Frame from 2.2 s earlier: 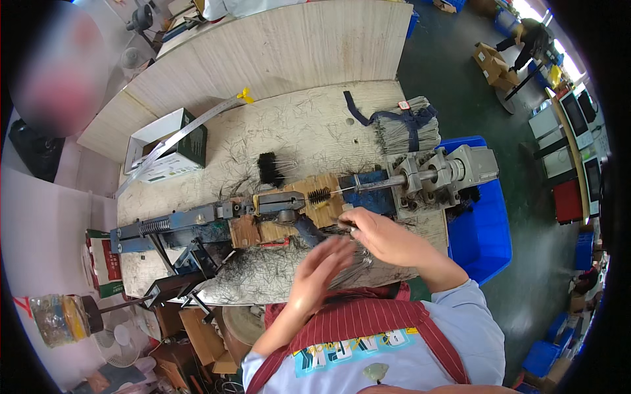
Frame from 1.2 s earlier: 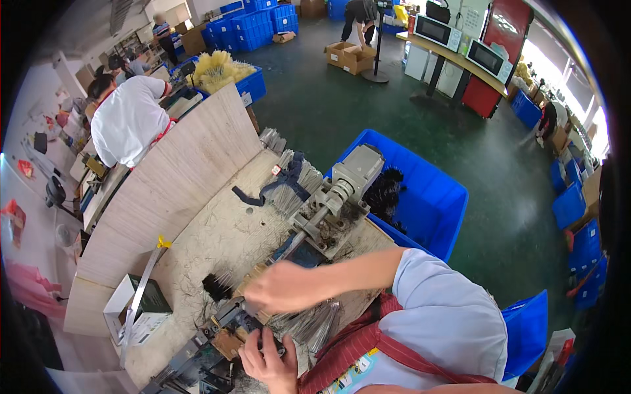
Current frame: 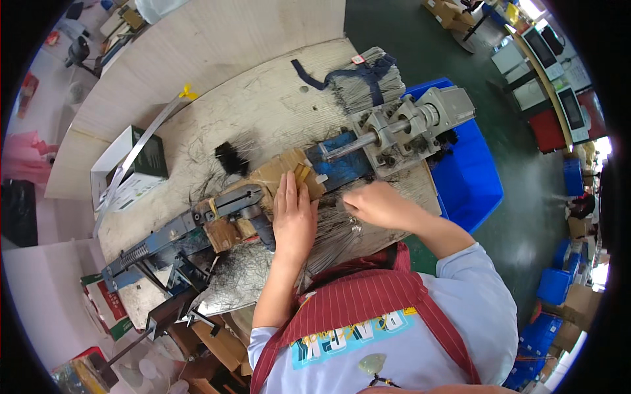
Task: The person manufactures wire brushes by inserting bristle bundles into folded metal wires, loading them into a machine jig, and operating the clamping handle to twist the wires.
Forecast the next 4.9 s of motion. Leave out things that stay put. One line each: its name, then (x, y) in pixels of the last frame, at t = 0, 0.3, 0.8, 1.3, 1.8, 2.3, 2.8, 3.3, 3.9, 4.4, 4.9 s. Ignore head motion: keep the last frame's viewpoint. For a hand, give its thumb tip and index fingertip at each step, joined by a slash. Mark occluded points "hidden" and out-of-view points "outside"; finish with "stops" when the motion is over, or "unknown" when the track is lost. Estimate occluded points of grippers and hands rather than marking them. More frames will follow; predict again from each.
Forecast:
cloth-wrapped clamping handle: (264, 231) (264, 231) (266, 227) (269, 223) (271, 218) (241, 233) (281, 224) (277, 235) (281, 223) stops
yellow bristle holder clip: (303, 174) (303, 174) (303, 174) (303, 174) (303, 174) hidden hidden hidden (315, 182) (338, 183) hidden
small flat metal plate: (277, 158) (303, 161) (357, 169) (298, 207) (281, 203) (265, 200) (250, 197) hidden hidden (362, 170) hidden
wire brush with folded wire stem: hidden (340, 210) (333, 164) (284, 192) (265, 183) hidden hidden hidden (286, 179) stops
black bristle bundle: hidden hidden hidden hidden hidden hidden hidden hidden (224, 266) (310, 228) (284, 183)
left hand: (312, 203)/(303, 183) (316, 215)/(312, 198) (314, 187)/(311, 183) (284, 201)/(278, 204) (283, 220)/(274, 216) (250, 235)/(241, 230) (299, 222)/(298, 228) (295, 246)/(278, 232) (221, 266)/(229, 264) (310, 228)/(319, 239) (280, 183)/(292, 190)
right hand: (350, 213)/(355, 205) (350, 222)/(353, 216) (364, 165)/(361, 157) (305, 190)/(298, 184) (277, 189)/(283, 186) (270, 188)/(273, 182) (265, 196)/(266, 182) (297, 205)/(288, 194) (331, 174)/(322, 168) (345, 180)/(338, 171) (322, 191)/(314, 181)

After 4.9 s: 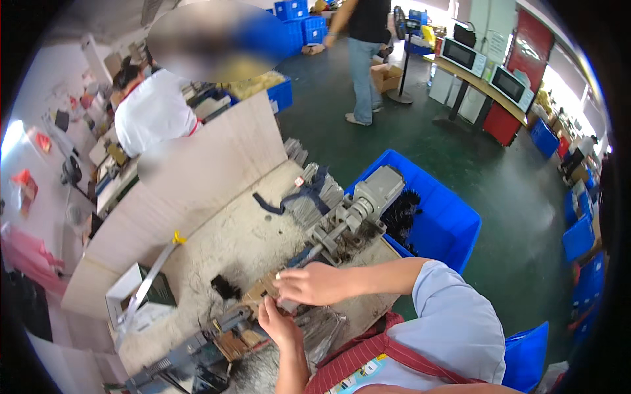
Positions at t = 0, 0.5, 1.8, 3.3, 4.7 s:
cloth-wrapped clamping handle: (272, 327) (272, 327) (272, 327) (272, 327) (246, 339)
yellow bristle holder clip: hidden hidden (263, 299) (277, 300) (277, 300)
small flat metal plate: hidden hidden (266, 307) (283, 287) (276, 293)
left hand: (264, 297)/(274, 300) (262, 298)/(275, 303) (246, 317)/(263, 298) (299, 318)/(297, 306) (250, 356)/(239, 350)
right hand: (295, 296)/(286, 289) (259, 272)/(259, 267) (280, 304)/(277, 297) (306, 293)/(292, 280) (290, 284)/(288, 280)

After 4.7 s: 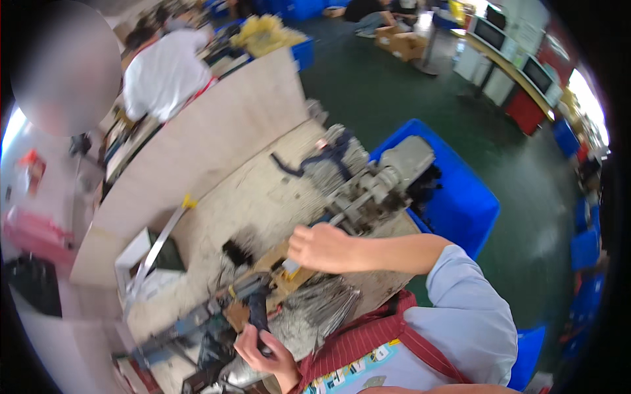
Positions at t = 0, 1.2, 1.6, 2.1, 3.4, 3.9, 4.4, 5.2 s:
cloth-wrapped clamping handle: (258, 315) (275, 305) (275, 305) (275, 305) (284, 303) (242, 324) (280, 304) (272, 309)
yellow bristle holder clip: (290, 273) (290, 273) (290, 273) (290, 273) (290, 273) (290, 273) (290, 273) (308, 277)
small flat metal plate: (291, 266) hidden (347, 285) (350, 285) (273, 285) hidden hidden hidden
wire brush with folded wire stem: hidden (342, 285) (326, 293) (328, 290) hidden (264, 274) (273, 270) (273, 270)
left hand: (261, 333)/(250, 327) (295, 328)/(286, 322) (323, 310)/(324, 301) (318, 301)/(317, 293) (292, 297)/(289, 296) (257, 326)/(257, 325) (316, 300)/(298, 299) (245, 346)/(255, 347)
right hand: (306, 256)/(304, 252) (357, 291)/(357, 285) (351, 279)/(349, 275) (352, 277)/(347, 273) (282, 275)/(281, 269) (277, 272)/(281, 270) (314, 306)/(310, 294) (319, 270)/(311, 263)

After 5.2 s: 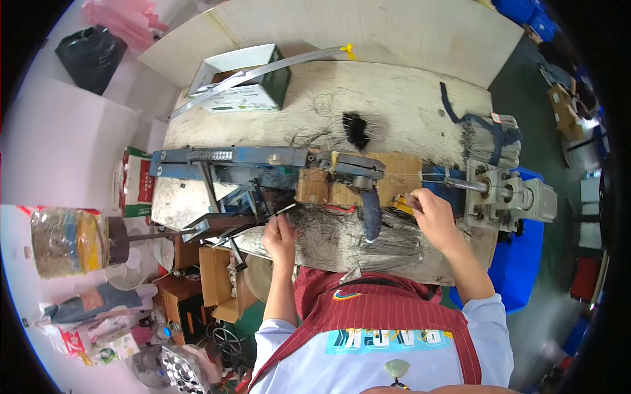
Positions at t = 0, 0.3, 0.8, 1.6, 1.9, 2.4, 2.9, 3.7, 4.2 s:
yellow bristle holder clip: (404, 206) (424, 221) (429, 188) (413, 185) (413, 184) (389, 184) (396, 181) (399, 184) (406, 189)
small flat metal plate: hidden (443, 217) (432, 184) (407, 167) (404, 164) (396, 182) (419, 168) (415, 213) (412, 236)
black bristle bundle: (278, 216) (312, 230) (401, 175) (398, 175) (401, 181) (392, 177) (396, 177) hidden hidden
left hand: (279, 216)/(286, 225) (313, 232)/(320, 243) (403, 178)/(411, 192) (396, 179)/(408, 193) (390, 178)/(410, 179) (366, 178)/(392, 175) (370, 179)/(397, 178) (388, 187)/(402, 184) (285, 243)/(306, 252)
right hand: (411, 208)/(413, 196) (429, 217)/(429, 210) (438, 189)/(440, 173) (412, 178)/(414, 168) (413, 177)/(416, 167) (413, 191)/(416, 186) (433, 183)/(435, 172) (426, 198)/(422, 170) (404, 241)/(409, 227)

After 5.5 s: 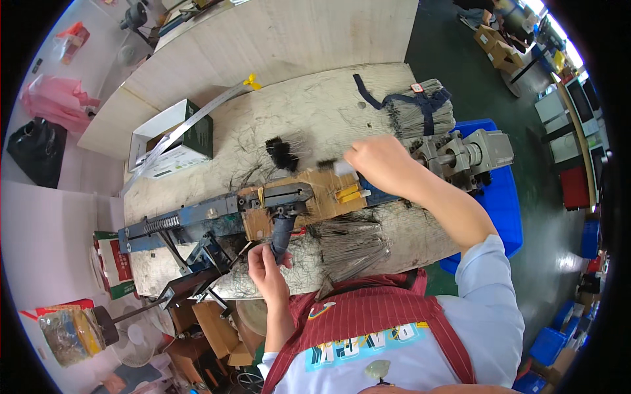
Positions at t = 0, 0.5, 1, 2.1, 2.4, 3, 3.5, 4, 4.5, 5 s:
cloth-wrapped clamping handle: (282, 234) (306, 230) (302, 225) (302, 225) (317, 221) (281, 220) (281, 221) (316, 225) stops
small flat metal plate: (344, 168) (357, 219) (403, 233) (318, 191) (312, 196) hidden hidden hidden hidden (330, 222)
folded metal wire: hidden hidden (390, 226) (314, 188) hidden hidden hidden hidden hidden hidden
left hand: (265, 247)/(268, 243) (307, 257)/(301, 246) (352, 240)/(356, 227) (306, 226)/(296, 222) (323, 225)/(316, 222) (287, 221)/(278, 214) (270, 235)/(267, 222) (341, 228)/(338, 231) (347, 235)/(333, 231) (342, 239)/(331, 232)
right hand: (358, 163)/(358, 160) (366, 222)/(369, 212) (404, 222)/(405, 216) (333, 189)/(336, 186) (326, 195)/(330, 189) (312, 194)/(311, 189) (312, 188)/(316, 185) (312, 191)/(311, 187) (319, 193)/(320, 188) (341, 225)/(341, 215)

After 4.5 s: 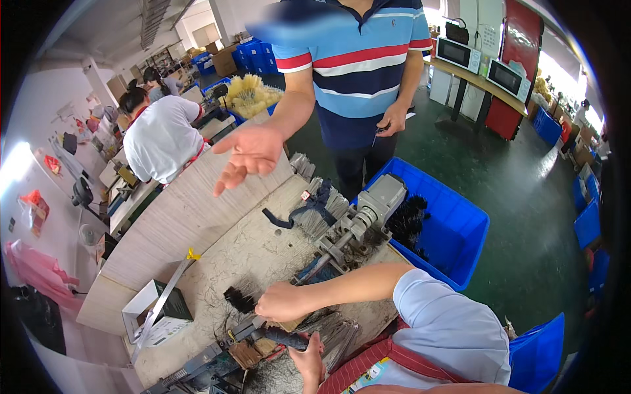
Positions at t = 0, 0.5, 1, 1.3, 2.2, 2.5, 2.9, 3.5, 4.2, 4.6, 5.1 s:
yellow bristle holder clip: (297, 306) (297, 306) (297, 306) (297, 306) (297, 306) (297, 306) (297, 306) (297, 306) (307, 305) (313, 304) (332, 309)
small flat metal plate: hidden (290, 332) (320, 331) hidden hidden hidden hidden hidden (301, 316) (316, 296) (342, 293)
left hand: (316, 333)/(304, 337) (314, 338)/(303, 338) outside/(93, 328) outside/(39, 286) (193, 349)/(193, 337) (215, 355)/(213, 346) (235, 360)/(237, 354) (285, 350)/(282, 343) (275, 374)/(277, 369) (250, 380)/(260, 378) (265, 382)/(278, 384)
right hand: (275, 316)/(274, 312) (299, 331)/(295, 324) (322, 334)/(318, 328) (329, 331)/(326, 325) (324, 338)/(325, 332) (326, 340)/(326, 333) (325, 334)/(326, 328) (309, 351)/(312, 331) (304, 317)/(297, 312) (321, 301)/(313, 296) (331, 303)/(330, 302)

